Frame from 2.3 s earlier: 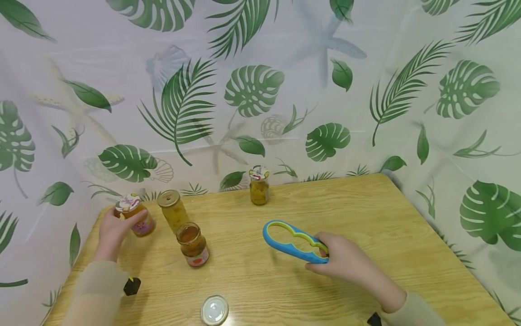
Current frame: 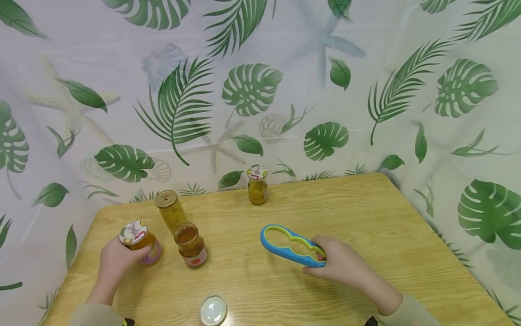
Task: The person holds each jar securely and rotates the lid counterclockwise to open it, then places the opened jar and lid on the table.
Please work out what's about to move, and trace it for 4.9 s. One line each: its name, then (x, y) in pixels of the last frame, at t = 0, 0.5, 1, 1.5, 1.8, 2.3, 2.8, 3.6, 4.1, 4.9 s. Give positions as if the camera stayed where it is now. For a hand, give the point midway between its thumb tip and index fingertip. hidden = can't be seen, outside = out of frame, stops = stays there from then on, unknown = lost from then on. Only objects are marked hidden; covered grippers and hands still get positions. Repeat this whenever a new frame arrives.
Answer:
orange-filled glass jar with purple label: (146, 248) (159, 268) (177, 281) (199, 278) (211, 276) (223, 269) (227, 264) (231, 260) (233, 256) (235, 255)
white patterned jar lid: (133, 233) (147, 253) (168, 266) (192, 263) (204, 261) (218, 254) (223, 248) (227, 242) (230, 239) (232, 238)
left hand: (162, 237) (175, 254) (195, 267) (215, 268) (225, 264) (237, 258) (242, 253) (245, 247) (247, 243) (252, 241)

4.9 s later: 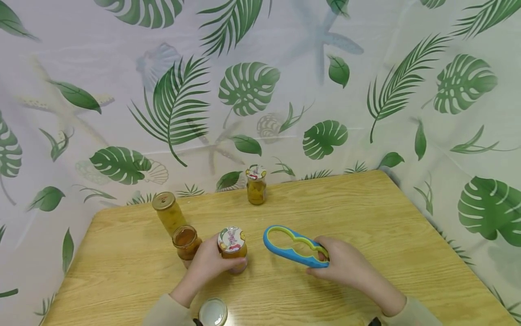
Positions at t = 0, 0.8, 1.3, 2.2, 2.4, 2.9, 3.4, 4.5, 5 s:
blue and green jar opener: (296, 246) (285, 233) (278, 229) (254, 230) (251, 231) stops
right hand: (314, 256) (305, 241) (299, 234) (278, 233) (276, 234) (274, 236) (274, 237) (274, 236) (275, 232)

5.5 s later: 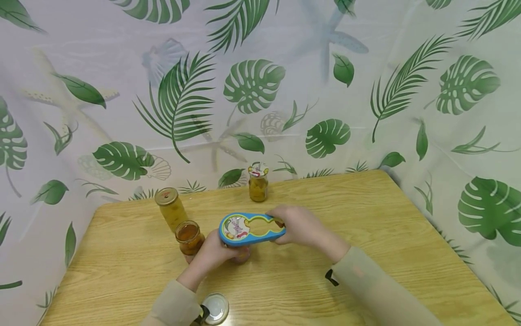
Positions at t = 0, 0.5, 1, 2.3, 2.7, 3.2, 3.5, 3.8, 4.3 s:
white patterned jar lid: (236, 228) (236, 228) (236, 227) (237, 228) (237, 228) (236, 228) (236, 228) (236, 228) (241, 215)
blue and green jar opener: (253, 228) (254, 227) (254, 226) (253, 226) (253, 225) (252, 224) (253, 223) (253, 223) (258, 213)
right hand: (277, 224) (275, 220) (275, 220) (273, 218) (273, 216) (273, 214) (274, 213) (273, 212) (279, 206)

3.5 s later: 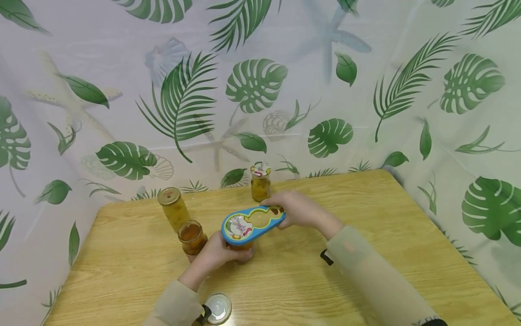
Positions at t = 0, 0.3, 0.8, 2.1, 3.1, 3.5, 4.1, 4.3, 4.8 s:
orange-filled glass jar with purple label: (241, 249) (241, 249) (241, 243) (239, 237) stops
white patterned jar lid: (239, 227) (239, 228) (244, 215) (253, 210) (260, 224) (259, 242) (259, 270) (260, 279) (261, 305)
blue and green jar opener: (255, 223) (255, 223) (260, 213) (268, 209) (277, 223) (276, 239) (276, 263) (277, 272) (278, 292)
right hand: (276, 212) (275, 212) (281, 205) (291, 205) (298, 219) (299, 234) (303, 256) (306, 263) (308, 282)

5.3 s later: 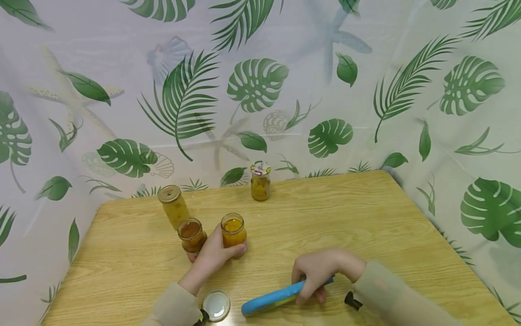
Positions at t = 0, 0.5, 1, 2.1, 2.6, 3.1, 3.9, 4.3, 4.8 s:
white patterned jar lid: (258, 300) (257, 304) (222, 271) stops
blue and green jar opener: (282, 297) (284, 303) (287, 309) (288, 300) (292, 279) (288, 258) (298, 239) (299, 240) (300, 243)
right hand: (308, 292) (304, 301) (306, 299) (307, 284) (308, 276) (306, 259) (314, 239) stops

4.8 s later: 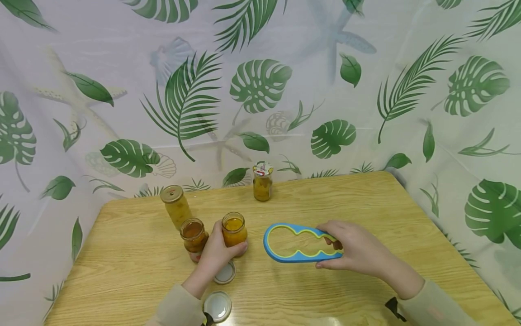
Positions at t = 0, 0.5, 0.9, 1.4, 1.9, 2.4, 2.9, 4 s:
left hand: (247, 226) (246, 218) (245, 211) (219, 187) (190, 178) (184, 187) (192, 194) (193, 200)

